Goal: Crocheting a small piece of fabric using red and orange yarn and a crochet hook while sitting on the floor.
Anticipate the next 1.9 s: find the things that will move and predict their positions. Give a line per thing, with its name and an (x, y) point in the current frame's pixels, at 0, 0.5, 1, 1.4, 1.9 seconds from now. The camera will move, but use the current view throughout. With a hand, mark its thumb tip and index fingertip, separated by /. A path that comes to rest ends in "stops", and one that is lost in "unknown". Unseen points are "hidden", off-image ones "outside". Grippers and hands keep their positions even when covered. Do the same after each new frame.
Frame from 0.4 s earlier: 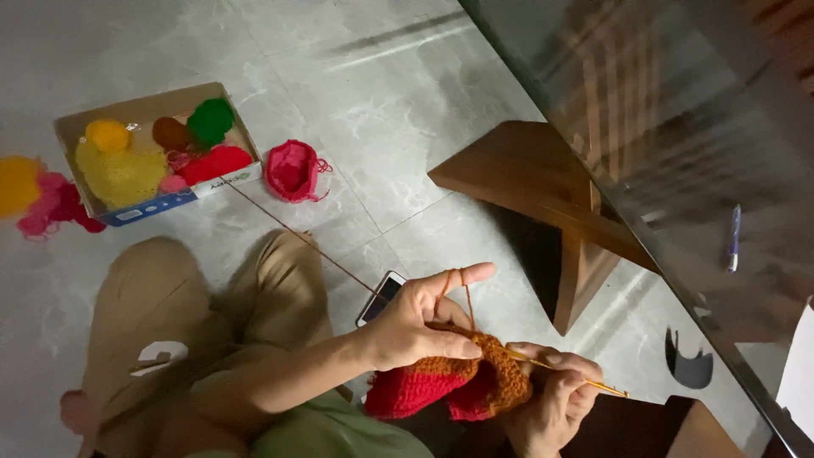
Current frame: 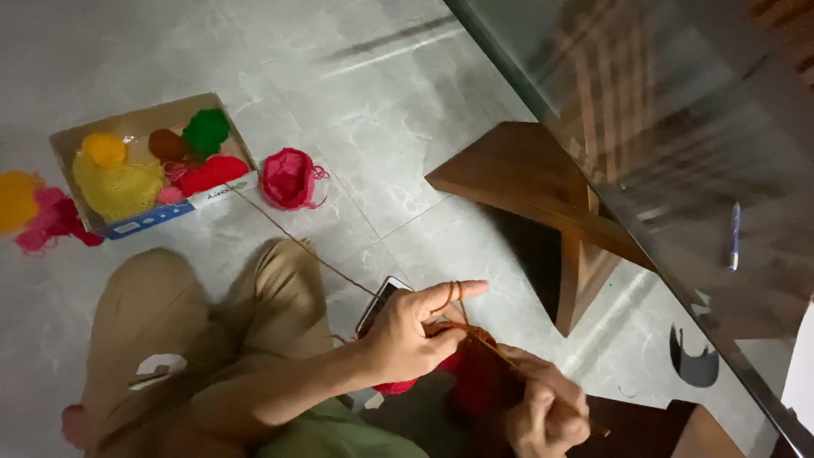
red and orange crochet piece: (460, 371) (438, 379) (406, 332) (333, 319) (314, 325)
gold crochet hook: (509, 361) (508, 339) (432, 291) (416, 286) (391, 263)
left hand: (455, 333)/(484, 287) (462, 346)/(482, 288) (412, 301)/(409, 236) (352, 286)/(363, 239) (349, 283)/(347, 225)
right hand: (543, 378)/(525, 370) (525, 341)/(510, 337) (443, 313)/(444, 302) (419, 286)/(414, 279) (410, 257)/(398, 257)

